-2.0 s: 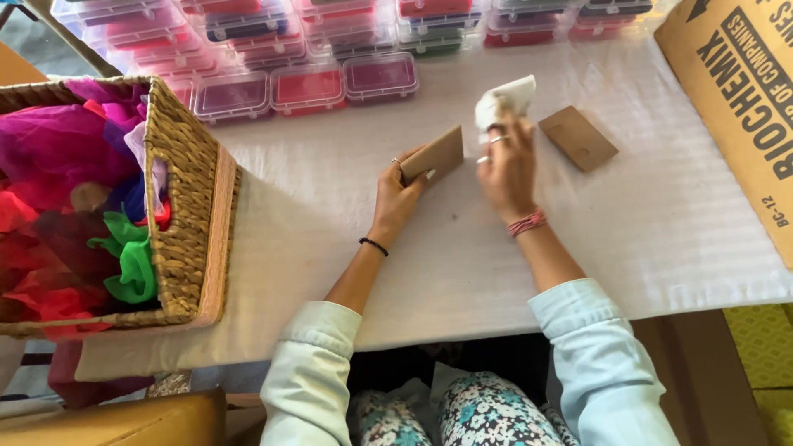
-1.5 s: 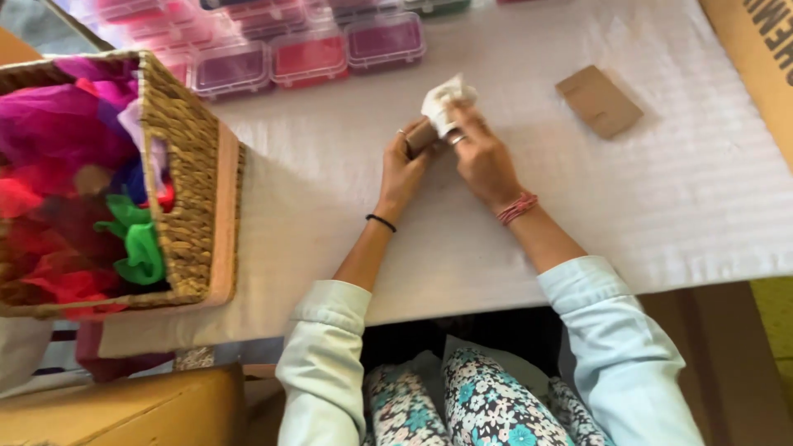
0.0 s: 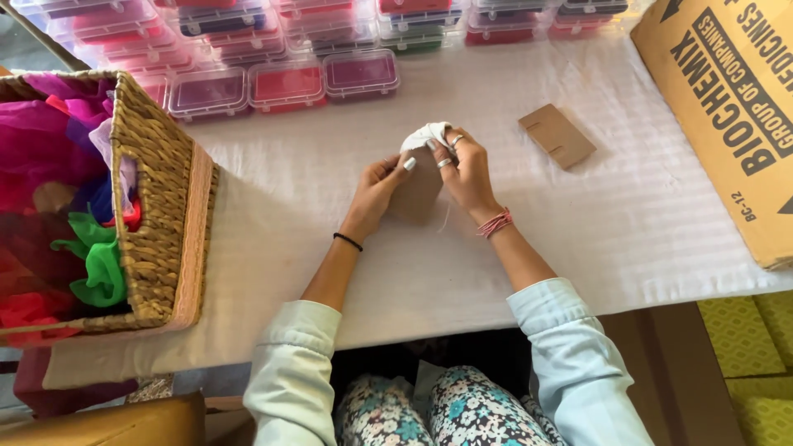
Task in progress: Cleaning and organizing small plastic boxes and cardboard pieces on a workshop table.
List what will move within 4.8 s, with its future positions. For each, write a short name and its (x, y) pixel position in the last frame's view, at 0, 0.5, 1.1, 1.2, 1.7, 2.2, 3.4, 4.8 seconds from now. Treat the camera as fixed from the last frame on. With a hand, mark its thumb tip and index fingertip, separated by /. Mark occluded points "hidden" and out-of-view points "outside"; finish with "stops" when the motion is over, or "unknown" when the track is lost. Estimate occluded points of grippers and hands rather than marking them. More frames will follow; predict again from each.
brown slotted cardboard piece: (418, 188) (416, 194) (379, 156) (394, 164) (410, 177) (372, 157) (396, 158) (380, 151)
white cleaning cloth: (425, 138) (435, 142) (463, 140) (472, 121) (438, 138) (407, 166) (443, 129) (400, 138)
left hand: (411, 168)/(420, 162) (409, 167)/(421, 168) (368, 148)/(375, 148) (376, 150)/(384, 150) (393, 155)/(405, 156) (352, 148)/(363, 150) (360, 148)/(411, 136) (370, 155)/(379, 129)
right hand: (434, 144)/(431, 134) (440, 141)/(438, 145) (464, 125)/(461, 135) (472, 116)/(473, 123) (447, 146)/(437, 136) (428, 180)/(409, 158) (451, 144)/(447, 124) (418, 169)/(406, 153)

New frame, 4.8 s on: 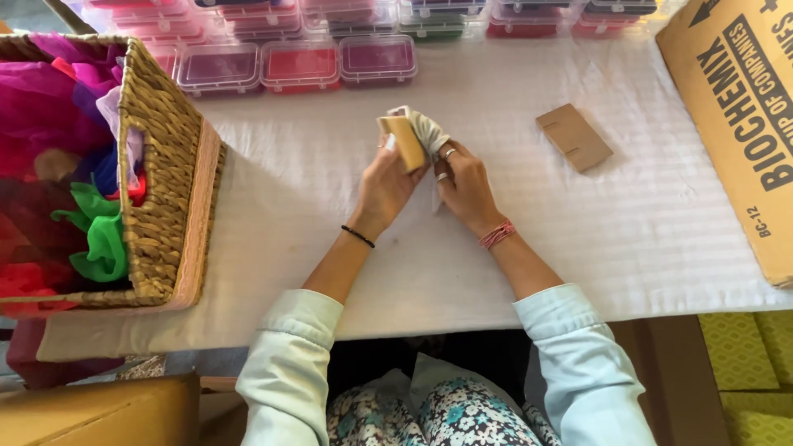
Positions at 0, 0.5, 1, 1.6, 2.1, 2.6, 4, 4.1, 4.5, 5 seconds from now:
brown slotted cardboard piece: (404, 142) (412, 148) (409, 136) (410, 149) (417, 145) (427, 150) (397, 169) (418, 155) (398, 167) (395, 165)
white cleaning cloth: (426, 131) (431, 135) (430, 145) (457, 147) (400, 163) (398, 155) (421, 149) (395, 160) (419, 147) (408, 150)
left hand: (395, 146)/(404, 121) (407, 155)/(406, 126) (412, 148)/(398, 121) (394, 145)/(410, 131) (356, 138)/(409, 123) (354, 140)/(417, 133) (349, 142)/(411, 138) stops
right hand: (442, 164)/(430, 146) (442, 159)/(433, 144) (414, 176)/(423, 139) (457, 137)/(456, 129) (406, 198)/(401, 171) (413, 188)/(409, 171) (429, 178)/(426, 165) (408, 200)/(400, 183) (435, 178)/(426, 159) (428, 182)/(421, 156)

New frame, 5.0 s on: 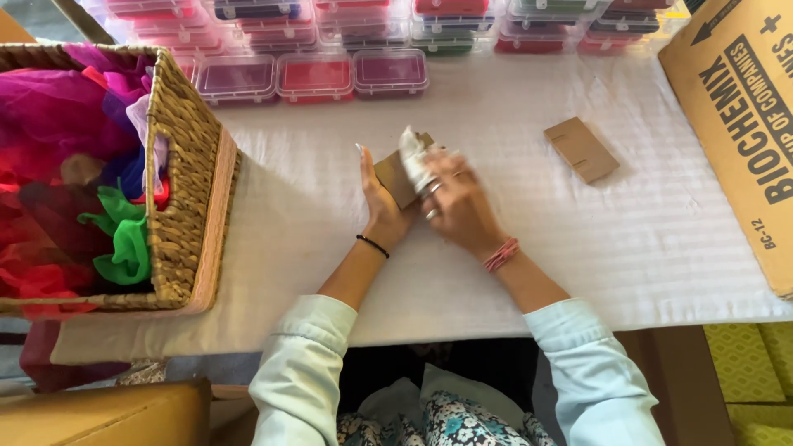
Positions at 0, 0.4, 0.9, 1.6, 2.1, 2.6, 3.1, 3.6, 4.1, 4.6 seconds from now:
brown slotted cardboard piece: (401, 173) (405, 175) (403, 180) (409, 171) (429, 166) (434, 167) (439, 160) (377, 166) (384, 156) (423, 155)
white cleaning cloth: (415, 159) (434, 150) (422, 154) (432, 168) (412, 172) (411, 167) (411, 160) (406, 156) (418, 150) (401, 164)
left hand: (360, 149)/(417, 144) (356, 150)/(414, 141) (364, 150)/(419, 149) (366, 149)/(426, 142) (367, 151)/(426, 145) (365, 149)/(424, 153) (361, 145)/(417, 147) (348, 140)/(408, 129) (349, 139)/(400, 124) (358, 146)/(414, 144)
right hand: (434, 191)/(427, 165) (445, 177)/(442, 166) (431, 184)/(429, 171) (429, 191)/(427, 175) (432, 209)/(409, 187) (414, 203)/(399, 182) (404, 207)/(393, 177) (413, 197)/(401, 170) (430, 188)/(420, 169) (414, 199)/(406, 179)

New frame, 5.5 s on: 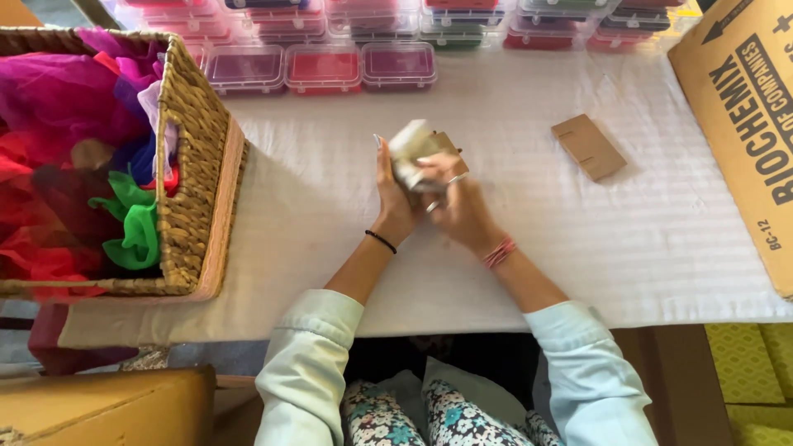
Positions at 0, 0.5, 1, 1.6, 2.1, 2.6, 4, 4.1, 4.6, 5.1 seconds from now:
brown slotted cardboard piece: (436, 156) (442, 158) (403, 168) (431, 160) (430, 157) (437, 162) (420, 168) (427, 165) (407, 172) (410, 173)
white cleaning cloth: (414, 154) (410, 148) (428, 132) (473, 174) (403, 164) (407, 153) (385, 163) (403, 164) (404, 131) (402, 133)
left hand: (373, 142)/(428, 141) (372, 141)/(423, 139) (364, 137)/(421, 131) (394, 138)/(419, 134) (372, 139)/(424, 126) (377, 141)/(443, 133) (363, 147)/(421, 134) (371, 144)/(431, 139) (370, 147)/(423, 138) (376, 147)/(429, 138)
right hand: (429, 184)/(430, 167) (432, 190)/(404, 172) (440, 187)/(414, 161) (461, 148)/(467, 136) (422, 184)/(406, 159) (428, 175)/(408, 153) (401, 202)/(387, 173) (411, 186)/(402, 158) stops

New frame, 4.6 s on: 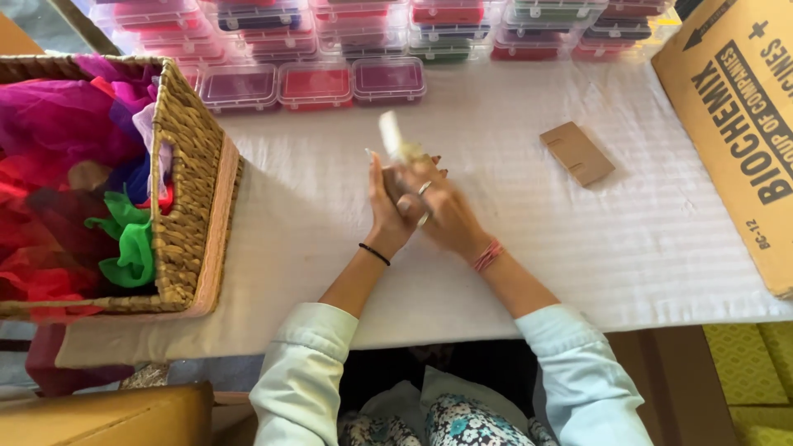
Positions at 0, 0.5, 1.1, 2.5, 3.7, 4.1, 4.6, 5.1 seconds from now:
brown slotted cardboard piece: (403, 181) (405, 182) (400, 179) (408, 183) (383, 168) (400, 187) (418, 178) (346, 163)
white cleaning cloth: (398, 141) (396, 143) (418, 148) (407, 139) (407, 144) (406, 135) (449, 154) (609, 135)
left hand: (365, 157)/(417, 148) (371, 157)/(424, 148) (356, 152)/(412, 141) (376, 153)/(425, 148) (328, 143)/(401, 132) (369, 146)/(420, 142) (374, 142)/(420, 144) (381, 161)/(319, 123)
right hand: (402, 201)/(398, 166) (406, 201)/(400, 166) (423, 180)/(419, 154) (403, 210)/(400, 160) (433, 185)/(413, 171) (419, 203)/(416, 158) (460, 154)/(452, 140) (578, 143)/(615, 124)

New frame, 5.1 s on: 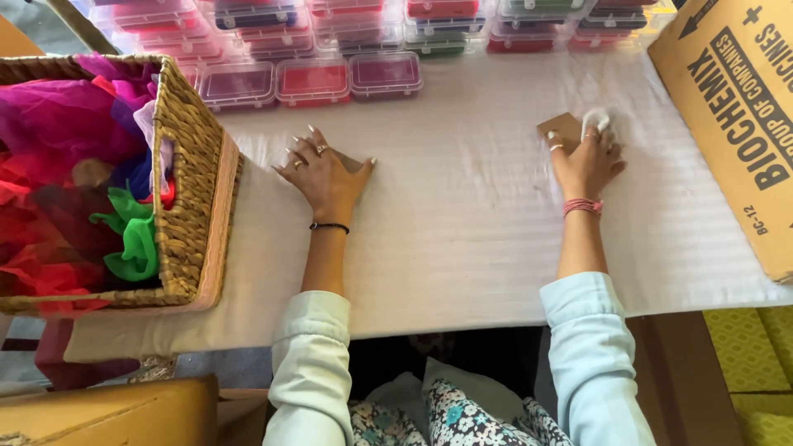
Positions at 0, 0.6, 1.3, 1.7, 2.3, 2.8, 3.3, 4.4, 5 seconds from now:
brown slotted cardboard piece: (337, 161) (323, 171) stops
brown slotted cardboard piece: (566, 136) (461, 144) (407, 169) (413, 166) (419, 161) (415, 156) (412, 156) (419, 159) (425, 150)
white cleaning cloth: (598, 125) (476, 124) (428, 151) (419, 149) (417, 160) (426, 159) (425, 159) (450, 140) (395, 134)
left hand: (373, 158)/(310, 123) (415, 156)/(416, 147) (386, 148)/(413, 148) (378, 153)/(410, 150) (378, 156)/(407, 151) (376, 155)/(409, 149) (374, 154)/(407, 151) (369, 153)/(412, 147) (373, 153)/(409, 144)
right hand: (568, 134)/(604, 114) (457, 167)/(480, 120) (451, 177)/(435, 140) (449, 174)/(431, 155) (426, 185)/(426, 174) (432, 193)/(424, 167) (437, 188)/(421, 167) (456, 158)/(451, 133) (415, 200)/(393, 169)

